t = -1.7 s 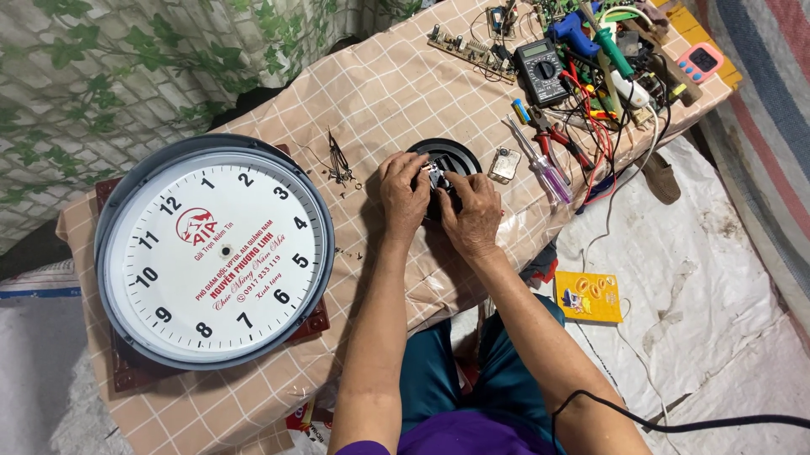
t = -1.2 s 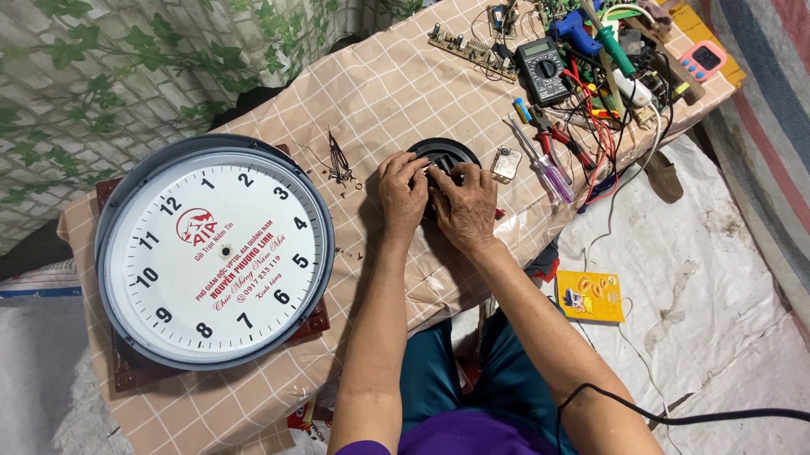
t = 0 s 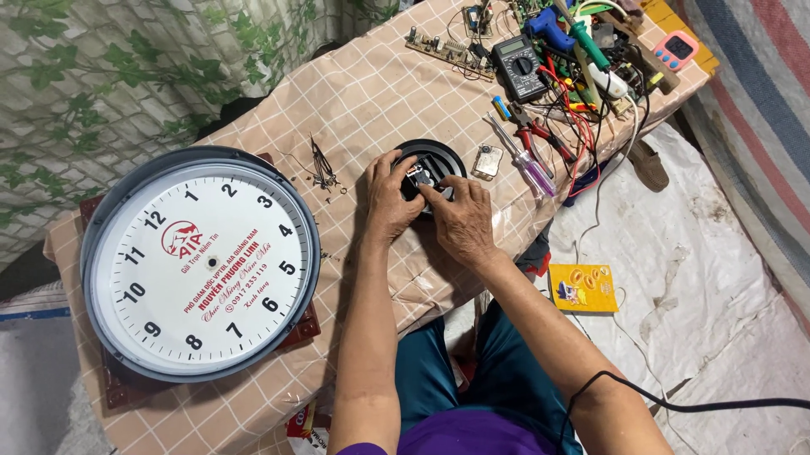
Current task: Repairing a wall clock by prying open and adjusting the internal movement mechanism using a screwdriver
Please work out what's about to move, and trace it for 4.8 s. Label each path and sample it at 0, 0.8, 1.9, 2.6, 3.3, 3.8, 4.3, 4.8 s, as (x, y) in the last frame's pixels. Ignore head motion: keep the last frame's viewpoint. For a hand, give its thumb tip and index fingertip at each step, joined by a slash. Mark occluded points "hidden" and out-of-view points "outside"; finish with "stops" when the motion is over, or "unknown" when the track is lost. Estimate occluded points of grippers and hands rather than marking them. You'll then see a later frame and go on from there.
clear plastic movement cover: (487, 161) (487, 161) (429, 172) (419, 177) (421, 170) stops
left hand: (424, 196)/(416, 160) (426, 200)/(413, 157) (410, 168)/(407, 155) (411, 167)/(410, 173) (402, 166)/(406, 154) (400, 172)/(409, 163) stops
right hand: (437, 203)/(422, 186) (490, 179)/(495, 137) (416, 191)/(441, 148) (426, 191)/(426, 162) (420, 186)/(439, 169) (414, 185)/(436, 170) (411, 185)/(436, 170) (417, 183)/(437, 170)

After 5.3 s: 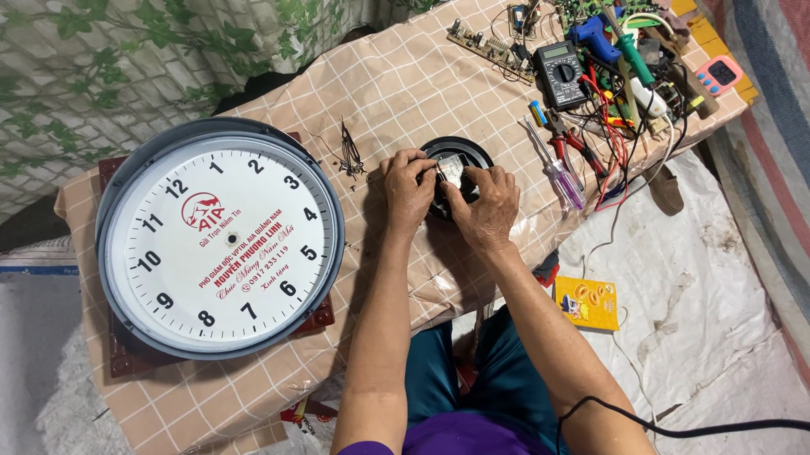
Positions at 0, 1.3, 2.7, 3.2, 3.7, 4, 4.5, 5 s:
clear plastic movement cover: (451, 169) (465, 164) (471, 170) (478, 174) (477, 174) (476, 173) (476, 174) (484, 172)
left hand: (435, 172)/(438, 163) (436, 169)/(437, 164) (443, 172)/(437, 163) (456, 184)/(451, 162) stops
right hand: (445, 182)/(465, 174) (461, 179)/(478, 170) (464, 185)/(483, 173) (477, 185)/(493, 176) (475, 187)/(491, 177) (473, 188)/(490, 178) (473, 189)/(489, 179) (479, 184)/(497, 176)

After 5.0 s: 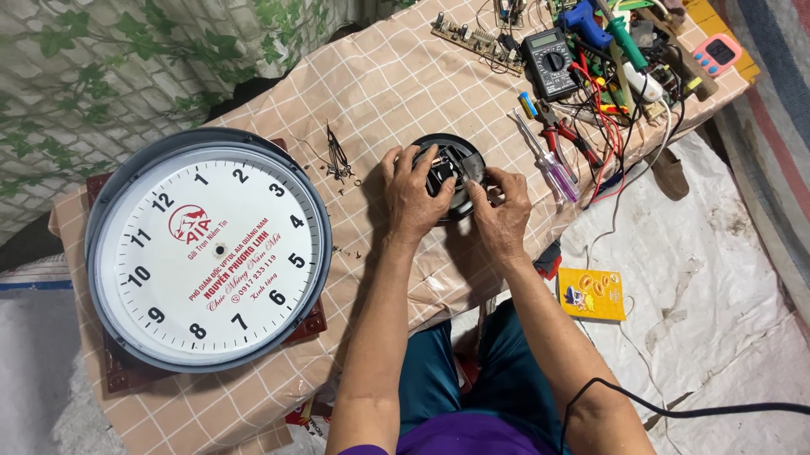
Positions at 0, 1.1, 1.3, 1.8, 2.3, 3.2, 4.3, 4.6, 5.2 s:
left hand: (451, 181)/(434, 150) (452, 199)/(436, 161) (450, 196)/(435, 160) (449, 192)/(438, 158) (450, 200)/(440, 162) (449, 192)/(439, 165) stops
right hand: (469, 180)/(487, 171) (475, 174)/(481, 148) (462, 180)/(469, 170) (455, 180)/(462, 180) (460, 178)/(468, 177) (451, 184)/(455, 172) (460, 186)/(459, 177) (454, 185)/(456, 171) (452, 186)/(455, 176)

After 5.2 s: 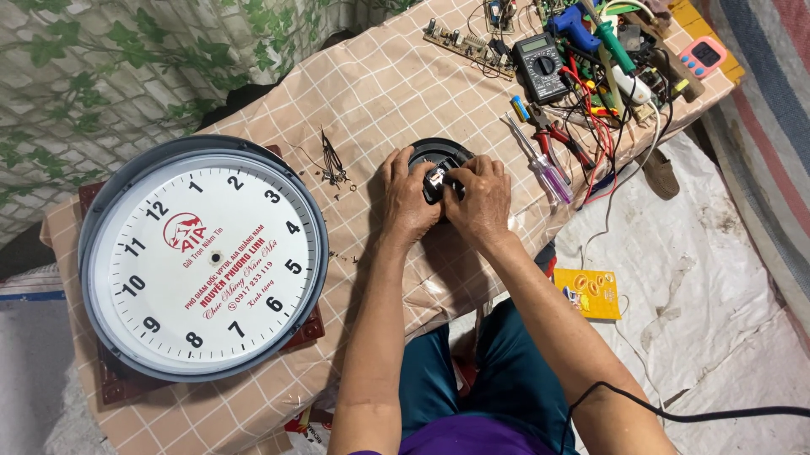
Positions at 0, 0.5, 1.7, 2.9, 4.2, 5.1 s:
clear plastic movement cover: hidden hidden hidden (481, 162) (450, 172) (441, 176)
left hand: (443, 195)/(430, 168) (446, 193)/(432, 169) (448, 203)/(433, 168) (457, 207)/(434, 169) (413, 189)/(422, 170) (426, 184)/(425, 174)
right hand: (447, 189)/(450, 178) (446, 184)/(452, 176) (455, 186)/(453, 177) (473, 168)/(476, 148) (453, 190)/(464, 164) (446, 195)/(454, 169)

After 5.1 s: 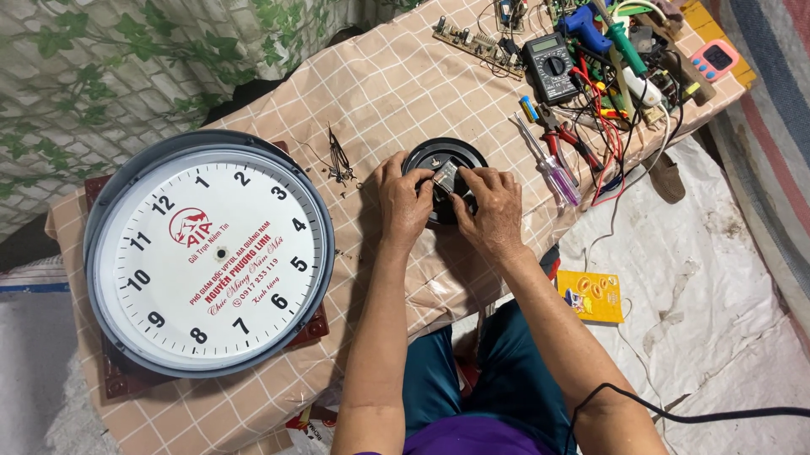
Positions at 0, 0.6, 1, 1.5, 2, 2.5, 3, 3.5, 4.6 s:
left hand: (432, 184)/(430, 174) (433, 184)/(431, 175) (434, 183)/(430, 175) (442, 175)/(433, 170) (444, 179)/(431, 173) (442, 178)/(432, 168) (443, 179)/(429, 172) (446, 181)/(430, 177) (437, 176)/(426, 157)
right hand: (452, 195)/(460, 169) (451, 194)/(459, 169) (451, 195)/(460, 170) (449, 193)/(458, 168) (452, 194)/(461, 165) (473, 192)/(480, 164) (471, 182)/(479, 161) (457, 186)/(476, 157) (459, 188)/(464, 173)

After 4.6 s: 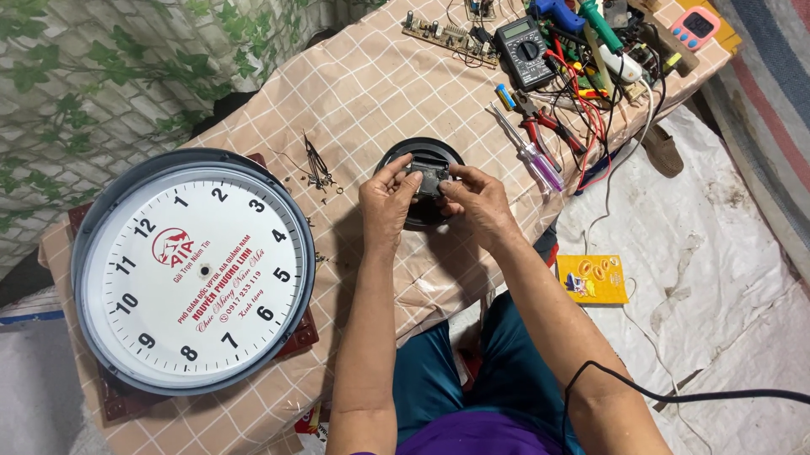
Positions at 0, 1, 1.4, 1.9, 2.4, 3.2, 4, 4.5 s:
black clock movement housing: (428, 181) (428, 180) (428, 184) (428, 188) (433, 183) (453, 182) stops
clear plastic movement cover: (428, 182) (428, 186) (431, 187) (431, 190) (436, 185) (456, 184) (464, 190) (454, 181)
left hand: (418, 175)/(406, 156) (415, 179)/(412, 153) (420, 182)/(416, 155) (420, 182)/(415, 159) (421, 181)/(420, 158) (456, 208)/(441, 152) (466, 216)/(454, 158) (446, 191)/(446, 153)
right hand: (442, 185)/(447, 169) (421, 210)/(443, 152) (422, 207)/(438, 169) (427, 205)/(438, 169) (431, 201)/(442, 168) (457, 197)/(464, 163) (470, 206)/(470, 171) (457, 205)/(469, 166)

